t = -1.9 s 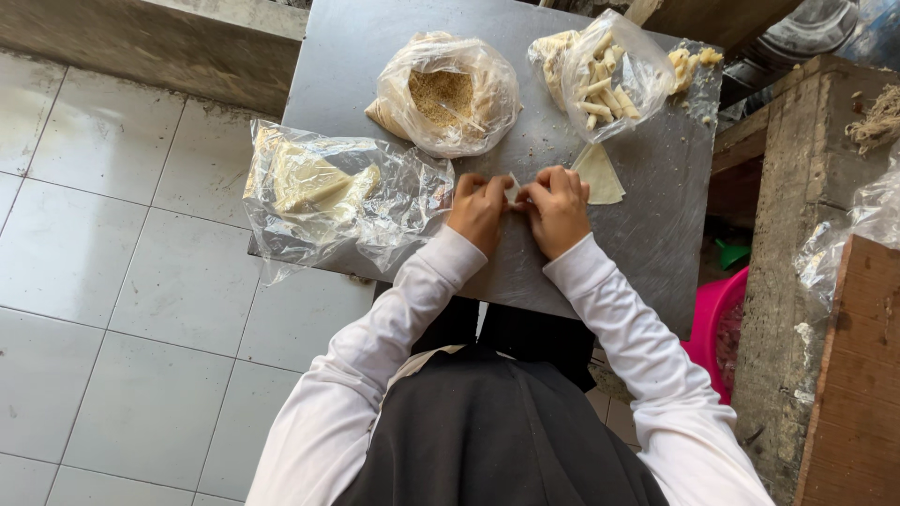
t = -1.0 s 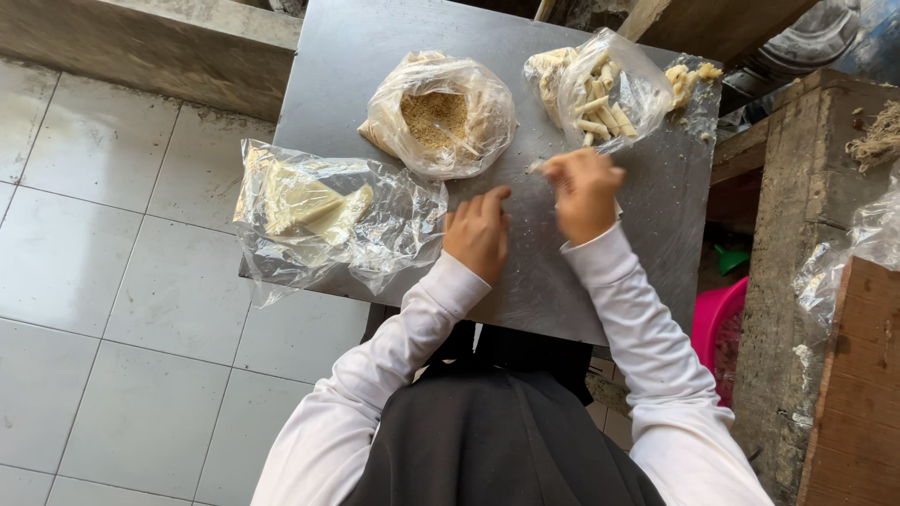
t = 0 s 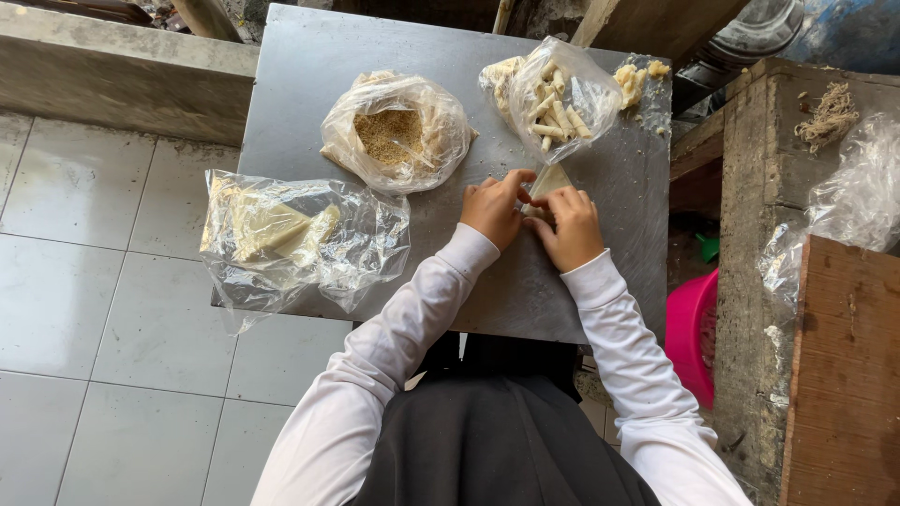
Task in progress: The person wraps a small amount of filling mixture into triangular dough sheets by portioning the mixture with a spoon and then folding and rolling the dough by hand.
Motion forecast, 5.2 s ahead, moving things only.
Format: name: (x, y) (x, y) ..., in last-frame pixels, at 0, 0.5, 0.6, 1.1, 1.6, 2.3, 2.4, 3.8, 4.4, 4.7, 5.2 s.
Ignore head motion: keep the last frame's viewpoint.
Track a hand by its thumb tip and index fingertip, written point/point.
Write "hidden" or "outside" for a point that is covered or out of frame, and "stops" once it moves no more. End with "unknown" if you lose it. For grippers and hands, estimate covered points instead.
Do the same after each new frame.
triangular dough sheet: (550, 187) (549, 186) (549, 192) (524, 210) (472, 250) (472, 250) (472, 250) (472, 250) (475, 247) stops
small clear plastic spoon: (415, 155) (415, 155) (415, 155) (415, 155) (417, 159) (432, 135) (431, 137) (514, 242) (392, 167) stops
left hand: (515, 209)/(531, 177) (527, 204)/(532, 180) (527, 205)/(532, 180) (496, 207)/(492, 193) (481, 247)/(470, 222) (460, 240)/(454, 205) (461, 246)/(449, 208) (461, 256)/(451, 226) (466, 258)/(465, 231) (471, 260)/(469, 229) (475, 260)/(471, 229)
right hand: (535, 216)/(539, 207) (541, 205)/(545, 203) (561, 192)/(565, 194) (527, 194)/(528, 192) (426, 179)/(427, 149) (447, 123)/(435, 129) (460, 120)/(446, 126) (553, 242)/(546, 242) (505, 174)/(504, 150) (512, 264)/(520, 258) (516, 259)/(517, 251)

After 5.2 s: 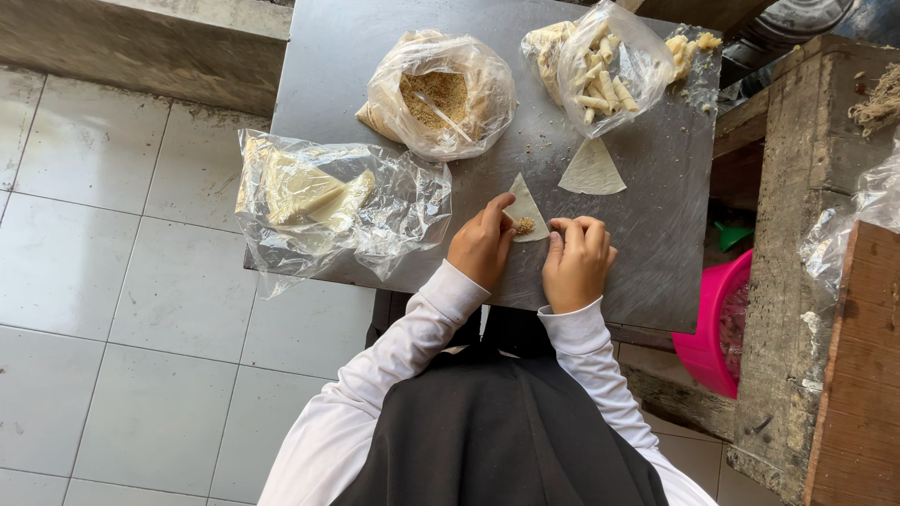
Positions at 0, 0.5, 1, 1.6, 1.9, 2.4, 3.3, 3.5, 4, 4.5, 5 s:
triangular dough sheet: (525, 214) (524, 212) (525, 211) (523, 206) (523, 203) (522, 205) (512, 201) (516, 199) (516, 201) (513, 209) (504, 180)
left hand: (511, 231)/(510, 198) (511, 231)/(511, 197) (510, 231)/(509, 195) (513, 232)/(513, 198) (511, 238)/(512, 200) (516, 237)/(516, 206) (512, 214)/(499, 186) (513, 215)/(515, 194) (507, 218)/(511, 193) (504, 212)/(493, 174) (479, 185)/(483, 143)
right hand: (553, 232)/(553, 224) (539, 226)/(541, 225) (542, 231)/(551, 232) (528, 232)/(527, 222) (526, 234)/(522, 222) (522, 228)/(521, 222) (518, 217)/(529, 208) (520, 222)/(526, 211) (519, 216)/(527, 207) (521, 210)/(530, 198) (509, 167)/(517, 155)

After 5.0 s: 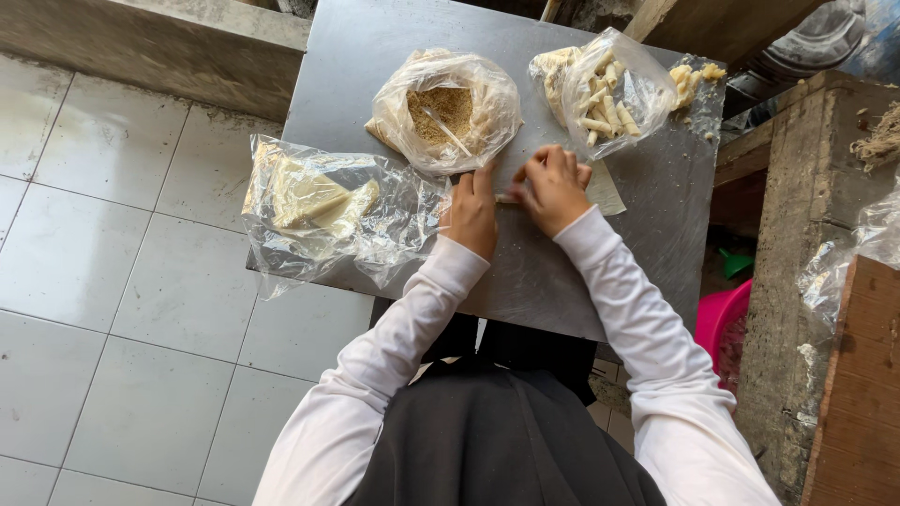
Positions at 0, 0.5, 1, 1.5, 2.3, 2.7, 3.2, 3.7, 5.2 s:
small clear plastic spoon: (449, 134) (449, 134) (449, 134) (445, 120) (491, 104) (617, 139) (612, 189) (624, 200) (440, 132)
left hand: (482, 202)/(488, 161) (566, 207)/(562, 168) (572, 198)/(573, 167) (576, 203)/(577, 172) (574, 209)/(577, 177) (571, 198)/(565, 156) (567, 198)/(564, 156) (567, 191)/(564, 156) (576, 201)/(574, 155)
right hand: (513, 185)/(522, 174) (635, 98)/(651, 82) (579, 158)/(591, 147) (452, 129)/(450, 113) (535, 75)/(514, 92) (682, 130)/(657, 138) (661, 182)/(642, 185) (671, 200)/(654, 200) (615, 212)/(623, 213)

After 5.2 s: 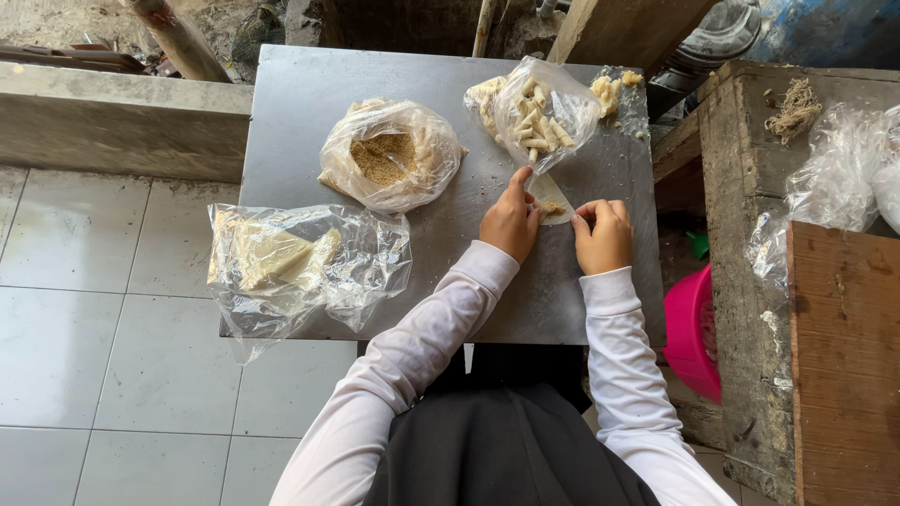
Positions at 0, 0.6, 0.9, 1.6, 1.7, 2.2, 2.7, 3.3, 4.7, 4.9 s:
triangular dough sheet: (551, 201) (548, 196) (548, 192) (548, 200) (548, 198) (545, 194) (544, 192) (542, 186) (531, 174) (525, 167)
left hand: (537, 211)/(526, 169) (537, 206)/(537, 174) (538, 210)/(541, 177) (535, 206)/(543, 187) (544, 212)/(542, 189) (543, 201)/(538, 181) (536, 193)/(536, 186) (538, 188)/(534, 175) (515, 148)/(526, 129) (513, 126)/(522, 114)
right hand: (575, 215)/(582, 215) (552, 211)/(561, 198) (554, 211)/(551, 203) (547, 219)/(548, 205) (549, 212)/(549, 205) (548, 204)/(560, 192) (548, 199)/(556, 193) (546, 193)/(554, 186) (541, 162)/(554, 159) (532, 147)/(548, 150)

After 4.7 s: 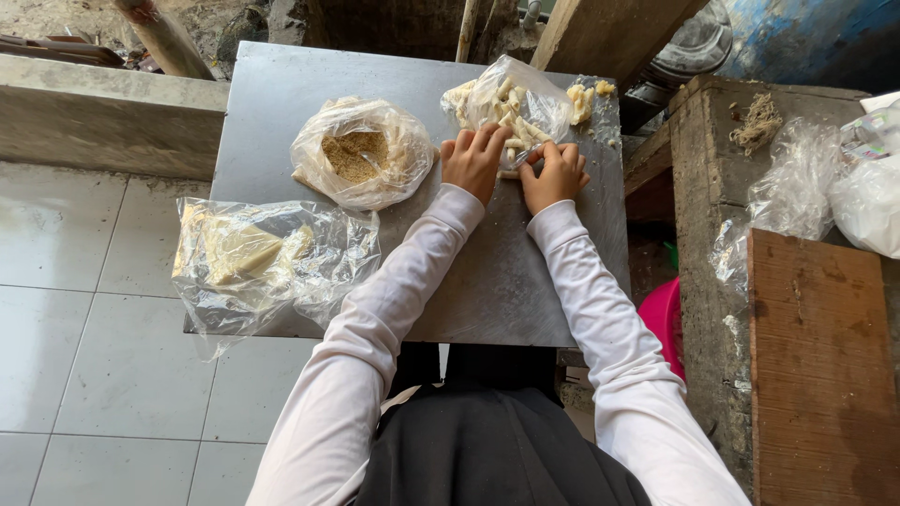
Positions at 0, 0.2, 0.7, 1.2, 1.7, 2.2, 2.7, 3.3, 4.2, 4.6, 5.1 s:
clear plastic bag of dough sheets: (276, 264) (276, 264) (276, 264) (276, 264) (276, 264) (286, 252) (300, 255) (309, 257) (289, 265) stops
small stack of dough sheets: hidden hidden hidden hidden hidden hidden (296, 270) (305, 266) (526, 253) (528, 190) (499, 208)
thin translucent dough sheet: hidden hidden hidden hidden hidden hidden hidden hidden (493, 271) (501, 236) (490, 233)
left hand: (494, 150)/(504, 131) (493, 129)/(501, 117) (495, 128)/(501, 116) (487, 152)/(492, 134) (356, 293)/(314, 260) (336, 317)/(313, 294) (217, 248)/(201, 226) (226, 246)/(223, 226) (453, 214)/(461, 186) (496, 201)/(523, 208) (470, 181)/(506, 197)
right hand: (521, 165)/(533, 162) (512, 151)/(528, 154) (539, 173)/(515, 156) (536, 146)/(540, 138) (411, 255)/(399, 250) (311, 252)/(290, 236) (313, 272)/(290, 245) (317, 275)/(297, 264) (553, 244)/(530, 237) (545, 181)/(546, 170) (541, 225)/(514, 212)

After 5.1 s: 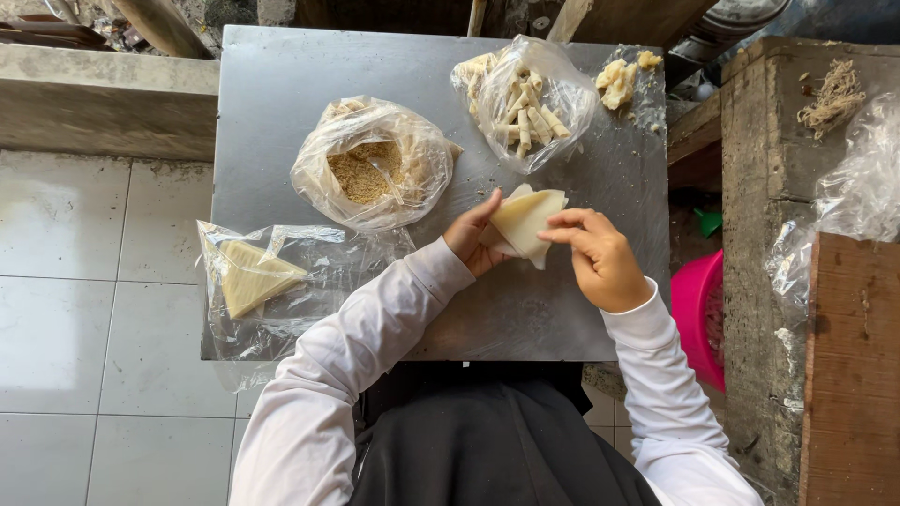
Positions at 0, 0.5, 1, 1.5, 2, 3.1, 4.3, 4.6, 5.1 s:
small stack of dough sheets: (527, 222) (536, 236) (599, 195) (580, 185) (526, 217) (522, 229) (503, 234) (531, 231) (527, 231)
thin translucent dough sheet: (517, 250) (503, 251) (521, 239) (526, 243) (498, 248) (507, 267) hidden hidden hidden
left hand: (493, 189)/(532, 202) (500, 194)/(543, 209) (490, 187)/(543, 208) (489, 192)/(546, 208) (482, 196)/(537, 198) (500, 204)/(545, 218) (452, 181)/(521, 194) (497, 207)/(541, 220) (507, 217)/(523, 199)
right hand: (577, 246)/(546, 235) (547, 233)/(549, 200) (621, 188)/(620, 186) (603, 195)/(596, 183) (540, 237)/(537, 211) (517, 265)/(519, 235) (497, 268)/(500, 249) (552, 227)/(549, 216) (531, 267)/(532, 249)

